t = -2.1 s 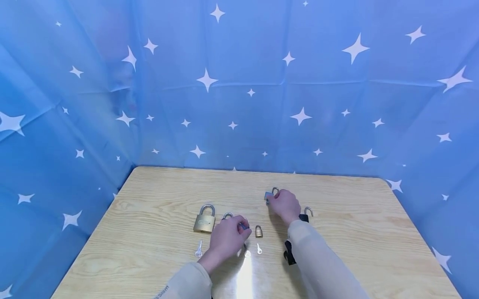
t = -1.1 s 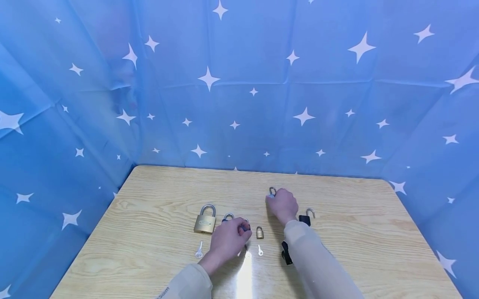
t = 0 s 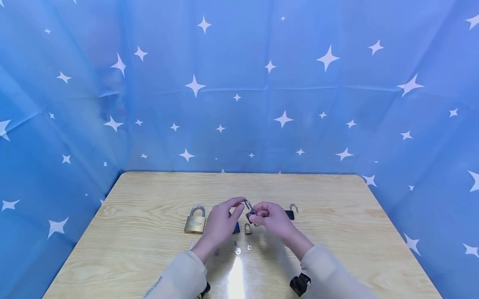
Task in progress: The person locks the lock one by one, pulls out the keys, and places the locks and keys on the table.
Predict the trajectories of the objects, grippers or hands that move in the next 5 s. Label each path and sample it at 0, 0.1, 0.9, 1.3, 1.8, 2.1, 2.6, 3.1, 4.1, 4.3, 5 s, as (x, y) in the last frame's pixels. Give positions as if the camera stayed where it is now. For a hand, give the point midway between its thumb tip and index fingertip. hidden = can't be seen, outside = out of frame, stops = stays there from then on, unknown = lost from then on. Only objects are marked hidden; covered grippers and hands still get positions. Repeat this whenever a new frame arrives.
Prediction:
silver padlock: (251, 213) (250, 216) (257, 220) (256, 221) (256, 222) (255, 223) (257, 221) (260, 218) (261, 227) stops
small silver key: (255, 224) (255, 225) (257, 232) (255, 233) (255, 233) (255, 233) (255, 233) (255, 238) (257, 247) (257, 247) (261, 248)
left hand: (250, 203) (252, 206) (259, 214) (262, 238) (262, 238) (261, 238) (263, 240) (262, 244) (261, 254) (261, 254) (264, 255)
right hand: (257, 216) (255, 219) (261, 224) (260, 224) (259, 225) (259, 226) (262, 224) (263, 220) (270, 232) stops

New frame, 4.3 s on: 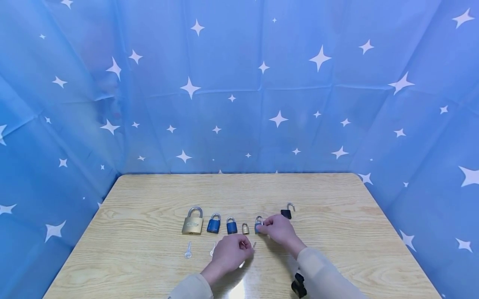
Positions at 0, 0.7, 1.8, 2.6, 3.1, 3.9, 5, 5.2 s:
black padlock: (287, 213) (287, 213) (287, 213) (285, 213) (285, 212) (284, 211) (269, 230) (263, 236)
left hand: (258, 253) (261, 254) (261, 250) (260, 248) (256, 244) (253, 246) (256, 226) (261, 224)
right hand: (269, 230) (269, 229) (282, 219) (290, 216) (293, 213) (293, 217) (272, 236) (266, 241)

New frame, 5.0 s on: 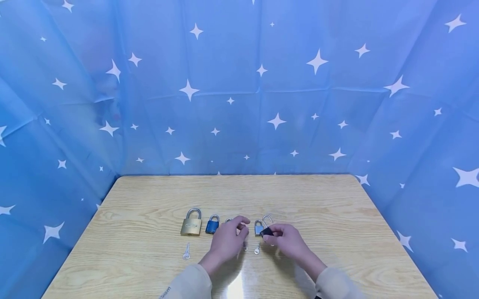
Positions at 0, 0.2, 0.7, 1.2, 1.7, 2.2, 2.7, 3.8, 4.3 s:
black padlock: (267, 230) (261, 236) (256, 240) (257, 237) (258, 235) (258, 227) (258, 223) (256, 219) (255, 220)
left hand: (254, 226) (259, 224) (263, 224) (264, 224) (261, 226) (265, 222) (265, 247) (263, 240) (260, 238)
right hand: (270, 236) (264, 242) (260, 244) (261, 242) (261, 238) (263, 232) (261, 227) (260, 222) (258, 223)

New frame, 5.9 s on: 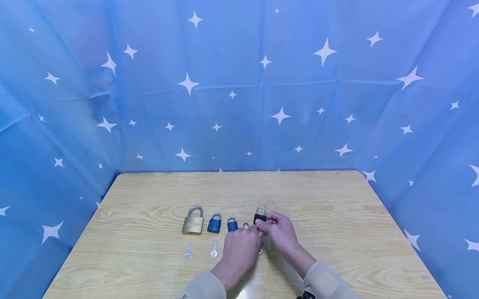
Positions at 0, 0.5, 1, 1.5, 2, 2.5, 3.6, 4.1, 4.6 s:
black padlock: (260, 218) (258, 216) (258, 216) (259, 217) (259, 217) (257, 217) (275, 214) (280, 224) (279, 230)
small silver key: hidden hidden hidden hidden hidden hidden (267, 243) (274, 251) (276, 250)
left hand: (263, 236) (268, 234) (268, 233) (271, 231) (269, 233) (265, 237) (275, 254) (280, 262) (281, 261)
right hand: (263, 222) (263, 220) (263, 219) (263, 219) (263, 219) (262, 218) (283, 214) (288, 225) (289, 231)

